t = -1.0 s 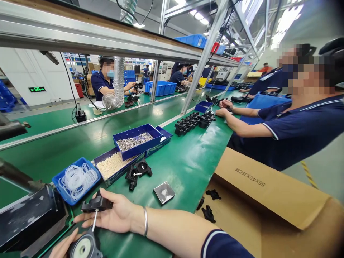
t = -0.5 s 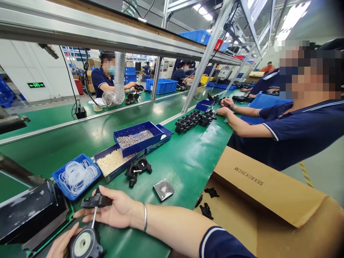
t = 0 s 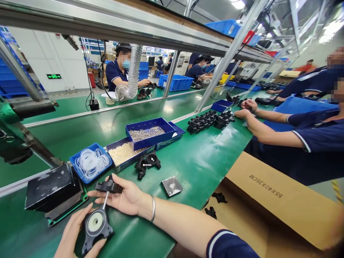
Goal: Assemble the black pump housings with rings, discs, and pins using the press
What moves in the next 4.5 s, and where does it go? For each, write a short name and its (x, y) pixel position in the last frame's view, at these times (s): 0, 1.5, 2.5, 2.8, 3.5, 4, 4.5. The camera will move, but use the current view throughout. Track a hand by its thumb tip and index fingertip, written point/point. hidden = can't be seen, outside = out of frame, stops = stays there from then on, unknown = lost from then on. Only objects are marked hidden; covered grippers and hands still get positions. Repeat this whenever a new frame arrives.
black pump housing with white rotor: (97, 226) (94, 225) (96, 236) (96, 241) (92, 247) stops
black pump cover with white shaft: (109, 186) (110, 186) (101, 199) (90, 218) (95, 231) stops
left hand: (98, 233)/(91, 207) (97, 233)/(88, 207) (104, 249)/(82, 211) (105, 251)/(76, 212) stops
right hand: (114, 174)/(103, 187) (113, 173)/(98, 187) (100, 190)/(101, 194) (86, 217)/(90, 209) (93, 239)/(95, 228) stops

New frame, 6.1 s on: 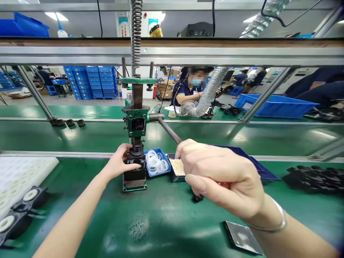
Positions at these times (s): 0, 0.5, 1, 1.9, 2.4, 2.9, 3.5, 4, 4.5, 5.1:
black pump housing with white rotor: (135, 162) (134, 161) (133, 160) (175, 212) (179, 211) (181, 218) stops
black pump cover with white shaft: (136, 154) (135, 153) (134, 153) (180, 202) (184, 199) (187, 205) stops
press lever with red knob: (173, 135) (164, 141) (169, 139) (164, 93) stops
pinch of small metal screws: hidden hidden hidden hidden hidden (214, 142) (182, 181) (193, 196) (193, 203) (189, 195)
left hand: (140, 166)/(133, 149) (138, 167)/(132, 149) (139, 167)/(134, 149) (166, 215)/(170, 198) (169, 214)/(171, 199) (169, 213)/(169, 189) (181, 185)/(177, 179) (166, 197)/(168, 196) (192, 211)/(196, 207) (169, 201)/(172, 205)
right hand: (198, 174)/(210, 203) (166, 191)/(180, 211) (177, 189)/(191, 205) (200, 136)/(203, 140) (202, 148)/(206, 151) (208, 137)/(215, 144) (182, 175)/(184, 183) (193, 188)/(196, 197) (193, 195)/(194, 206) (188, 194)/(191, 198)

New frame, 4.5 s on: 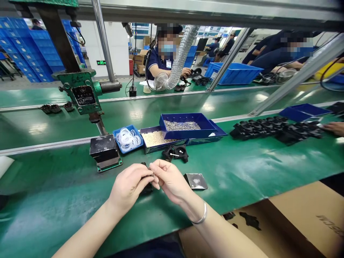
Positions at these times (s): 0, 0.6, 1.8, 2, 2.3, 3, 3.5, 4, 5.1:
black pump housing with white rotor: (146, 189) (146, 189) (146, 189) (146, 189) (142, 184) (144, 181) (145, 180) (147, 179) (142, 184)
black pump cover with white shaft: (145, 169) (145, 169) (145, 169) (145, 169) (141, 174) (144, 171) (148, 169) (152, 168) (140, 174)
left hand: (151, 177)/(153, 173) (131, 174)/(134, 177) (137, 194)/(132, 170) (141, 195)/(136, 165) (141, 192)/(135, 165) (139, 189)/(135, 170) (139, 192)/(133, 165) (148, 187)/(150, 165) (145, 193)/(142, 167)
right hand: (151, 164)/(153, 172) (150, 164)/(154, 166) (156, 169)/(147, 163) (156, 171)/(145, 166) (156, 172)/(146, 166) (151, 175)/(146, 164) (175, 123)/(174, 121) (174, 123)/(174, 123) (154, 185)/(151, 185)

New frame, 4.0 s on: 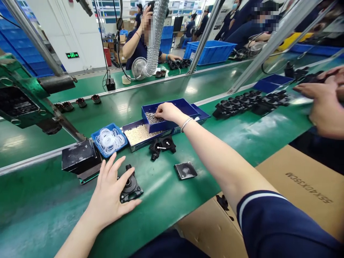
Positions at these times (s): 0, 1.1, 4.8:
black pump housing with white rotor: (130, 190) (121, 197) hidden
black pump cover with white shaft: (170, 144) (170, 144) (124, 175)
left hand: (136, 194)/(135, 170) (135, 199)/(127, 172) unknown
right hand: (157, 116)/(157, 116) (141, 190)/(138, 192) (128, 167)/(121, 168)

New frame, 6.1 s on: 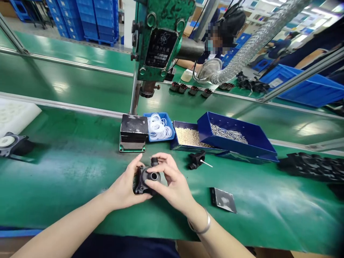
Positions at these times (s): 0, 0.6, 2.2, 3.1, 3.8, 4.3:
black pump housing with white rotor: (144, 182) (142, 183) (146, 180) (133, 120) (136, 116) (139, 130)
black pump cover with white shaft: (153, 176) (150, 178) (156, 172) (136, 109) (139, 104) (140, 117)
press lever with red knob: (206, 18) (206, 18) (206, 18) (206, 18) (200, 86) outside
right hand: (147, 180)/(148, 173) (145, 181)/(146, 176) (141, 179)/(151, 154) unknown

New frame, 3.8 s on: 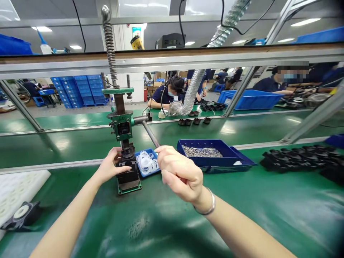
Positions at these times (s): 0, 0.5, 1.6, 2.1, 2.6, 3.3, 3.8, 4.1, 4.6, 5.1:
black pump housing with white rotor: (127, 161) (130, 171) (161, 210) (160, 214) (160, 214) (160, 214) (160, 214) (160, 214) (160, 214) (154, 218)
black pump cover with white shaft: (127, 153) (128, 161) (159, 201) (159, 203) (159, 203) (159, 203) (159, 203) (159, 203) (159, 203) (154, 205)
press lever with red knob: (153, 138) (147, 103) (143, 79) stops
pinch of small metal screws: hidden hidden hidden (196, 141) (175, 165) (168, 192) (163, 194) (170, 192) (153, 215) hidden
left hand: (130, 166)/(125, 151) (131, 176)/(124, 157) (154, 210)/(156, 197) (153, 202)/(150, 184) (173, 170)/(170, 164) (150, 190)/(153, 189) (153, 197)/(157, 192) (153, 196)/(154, 191) (146, 195)/(152, 191) (160, 237)/(157, 190)
right hand: (162, 174)/(170, 187) (188, 106)/(173, 95) (188, 144)/(191, 146) (194, 137)/(196, 140) (180, 161)/(177, 162) (170, 191)/(170, 194) (168, 197)/(164, 196) (171, 192)/(173, 194) (154, 214)/(157, 217) (152, 224)/(152, 226)

